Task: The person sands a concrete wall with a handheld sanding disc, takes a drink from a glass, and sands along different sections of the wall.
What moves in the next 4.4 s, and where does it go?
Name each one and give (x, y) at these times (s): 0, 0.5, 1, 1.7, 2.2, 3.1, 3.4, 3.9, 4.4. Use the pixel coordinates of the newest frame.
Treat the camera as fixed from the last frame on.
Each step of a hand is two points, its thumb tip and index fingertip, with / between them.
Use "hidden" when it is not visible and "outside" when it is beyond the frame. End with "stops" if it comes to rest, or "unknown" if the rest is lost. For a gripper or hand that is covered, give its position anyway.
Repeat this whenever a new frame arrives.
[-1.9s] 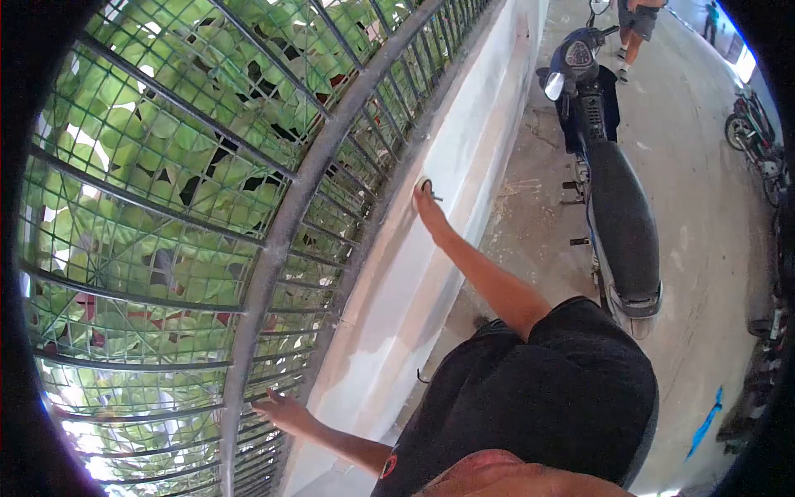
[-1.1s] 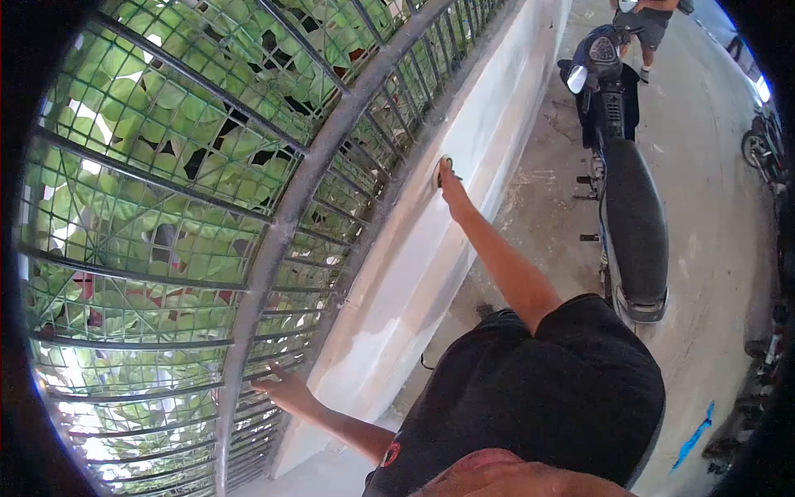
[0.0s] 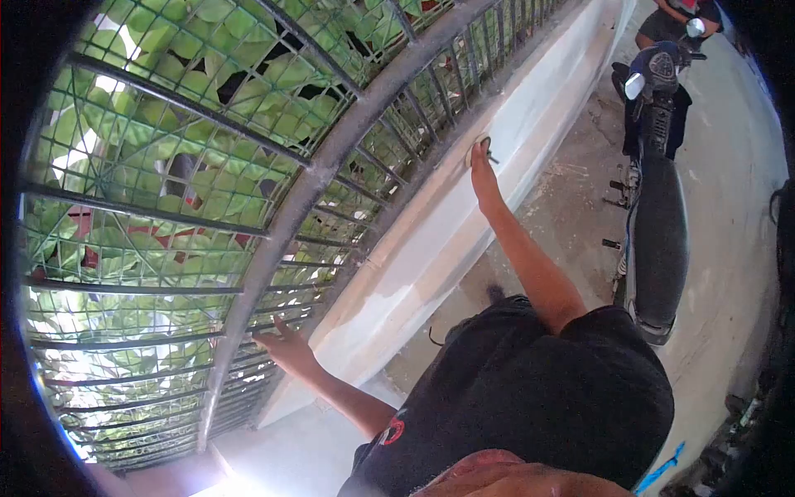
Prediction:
round sanding disc with black backing: (482, 149) (481, 150) (484, 143) (470, 162) (476, 157) (484, 152) (482, 155) (474, 160) (468, 169)
right hand: (475, 147)/(488, 142) (469, 156)/(486, 143) (469, 152)/(486, 138) (453, 170)/(477, 150) (464, 162)/(481, 148) (478, 151)/(486, 150) (482, 152)/(480, 151) (475, 162)/(478, 157) (479, 163)/(471, 161)

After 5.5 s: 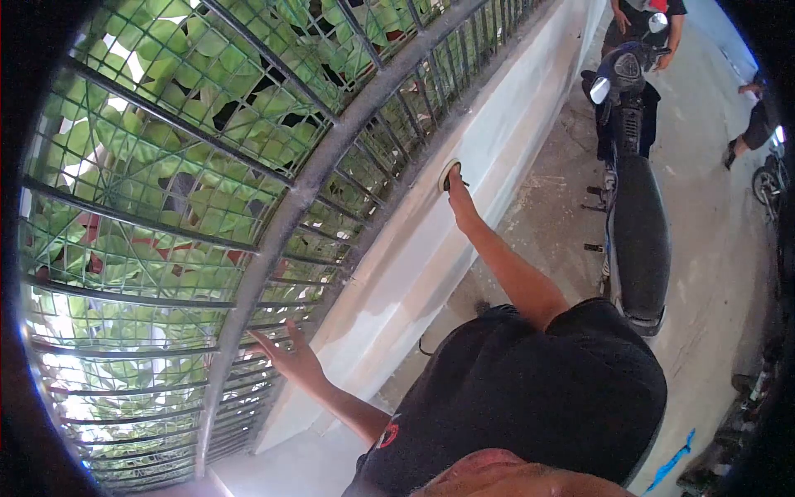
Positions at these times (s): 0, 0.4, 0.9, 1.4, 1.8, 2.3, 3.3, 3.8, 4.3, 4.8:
round sanding disc with black backing: (450, 174) (454, 172) (459, 171) (452, 170) (456, 167) (461, 168) (444, 191) (444, 189) (439, 202) (427, 224)
right hand: (457, 167)/(453, 171) (459, 165)/(456, 169) (466, 161)/(454, 169) (459, 161)/(451, 168) (461, 159)/(458, 164) (463, 159)/(458, 162) (449, 180)/(444, 180) (452, 180)/(449, 181) (442, 194)/(447, 190) (433, 220)/(434, 215)

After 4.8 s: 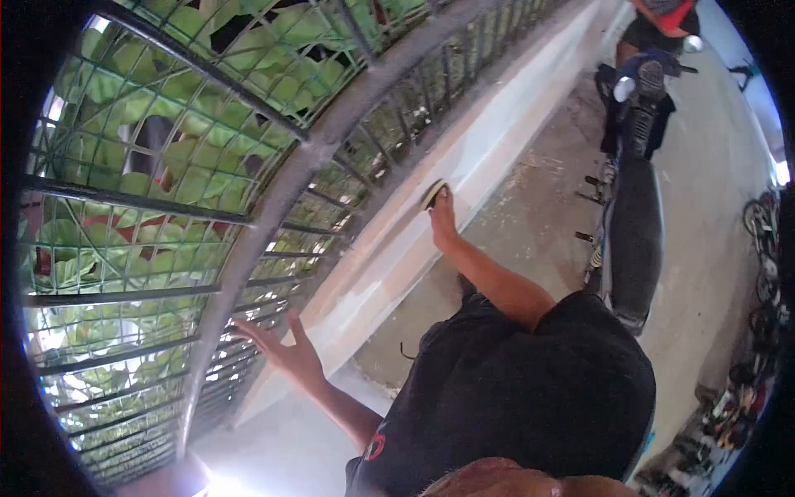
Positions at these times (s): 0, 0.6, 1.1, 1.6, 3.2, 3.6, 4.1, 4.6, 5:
round sanding disc with black backing: (435, 194) (368, 307) (329, 380) (317, 399) (253, 409) (253, 406) (253, 412) (256, 410) (257, 405)
left hand: (289, 313)/(239, 318) (320, 367)/(330, 350) (296, 391)/(322, 375) (293, 402)/(314, 389) (255, 407)/(250, 411) (249, 403)/(251, 409) (249, 405)/(253, 412) (252, 406)/(254, 410) (252, 400)/(256, 405)
right hand: (443, 191)/(442, 185) (388, 288)/(361, 296) (321, 366)/(322, 371) (300, 389)/(306, 388) (452, 311)/(450, 313) (467, 327)/(472, 333) (461, 325)/(465, 329) (461, 323)/(467, 327) (460, 319)/(465, 322)

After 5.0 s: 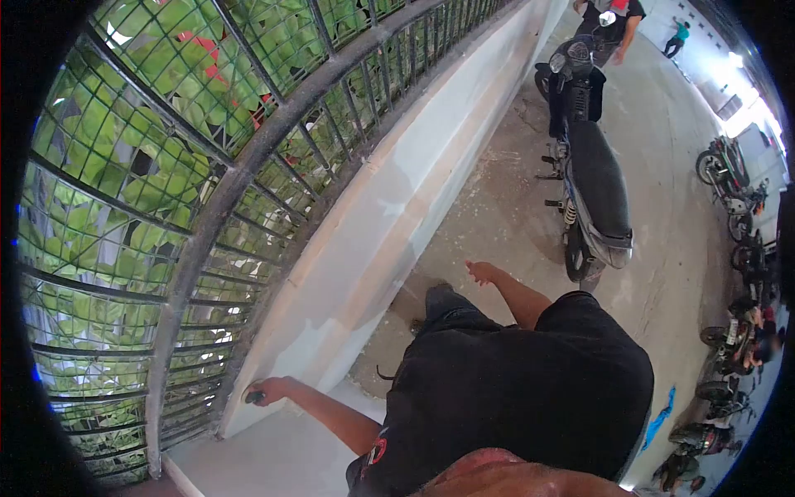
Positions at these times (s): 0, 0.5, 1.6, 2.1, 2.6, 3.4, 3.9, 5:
round sanding disc with black backing: (252, 395) (258, 386) (259, 386) (265, 377) (267, 373) (264, 375) (264, 380) (255, 393)
left hand: (246, 387)/(251, 397) (251, 380)/(252, 389) (255, 377)/(257, 390) (261, 372)/(261, 381) (265, 367)/(261, 376) (264, 370)/(262, 377) (262, 375)/(261, 380) (251, 388)/(248, 397)
right hand: (464, 263)/(469, 273) (477, 218)/(481, 214) (510, 264)/(511, 255) (488, 275)/(488, 277) (483, 272)/(489, 279) (475, 274)/(480, 278) (473, 274)/(474, 276) (481, 275)/(483, 277)

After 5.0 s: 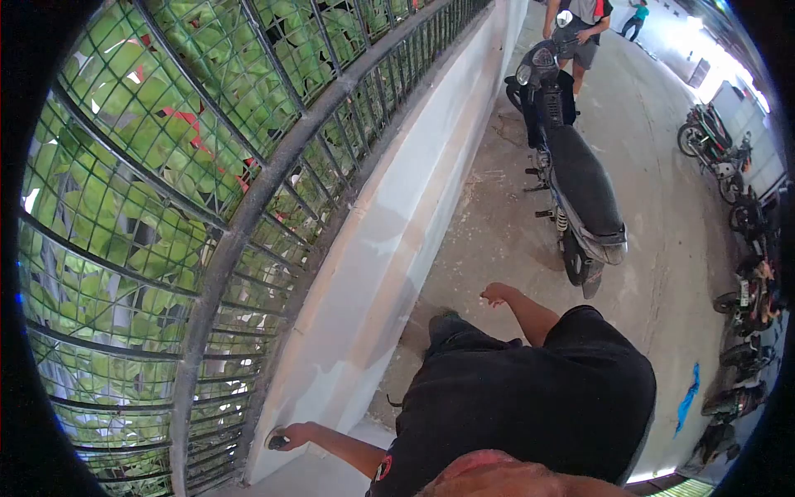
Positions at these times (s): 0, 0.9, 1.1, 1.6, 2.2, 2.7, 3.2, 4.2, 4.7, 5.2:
round sanding disc with black backing: (276, 439) (274, 438) (267, 450) (266, 458) (267, 451) (269, 451) (273, 441) (297, 415) (351, 348) (361, 342)
left hand: (271, 434)/(269, 442) (270, 429)/(269, 441) (261, 442)/(262, 452) (262, 429)/(265, 435) (257, 447)/(265, 447) (258, 447)/(270, 451) (260, 436)/(270, 439) (289, 413)/(292, 410) (330, 359)/(351, 351) (342, 349)/(362, 339)
right hand: (482, 297)/(484, 299) (478, 296)/(481, 298) (478, 294)/(480, 297) (484, 289)/(490, 293) (485, 297)/(492, 301) (475, 299)/(481, 303) (474, 306)/(479, 309) (469, 306)/(477, 309) (433, 314)/(425, 312) (394, 339)/(381, 329)

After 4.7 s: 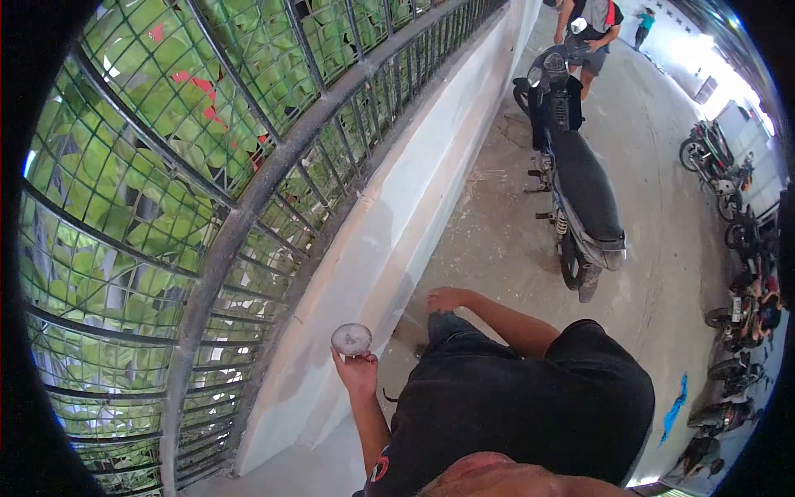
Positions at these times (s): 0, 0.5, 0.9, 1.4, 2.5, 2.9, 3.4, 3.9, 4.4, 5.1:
round sanding disc with black backing: (352, 339) (363, 334) (367, 341) (368, 337) (370, 342) (359, 340) stops
left hand: (331, 349)/(351, 342) (344, 340)/(365, 331) (351, 342)/(372, 333) (337, 342)/(366, 335) (385, 356)/(349, 324) (374, 349)/(347, 327) (359, 345)/(351, 334) (374, 350)/(348, 332) (367, 346)/(348, 330) (381, 357)/(351, 325)
right hand: (434, 309)/(426, 306) (396, 331)/(382, 321) (391, 341)/(381, 334) (389, 345)/(388, 349) (386, 334)/(392, 347) (376, 331)/(392, 340) (374, 335)/(381, 340) (370, 326)/(392, 340) (370, 329)/(373, 340) (378, 333)/(393, 339)

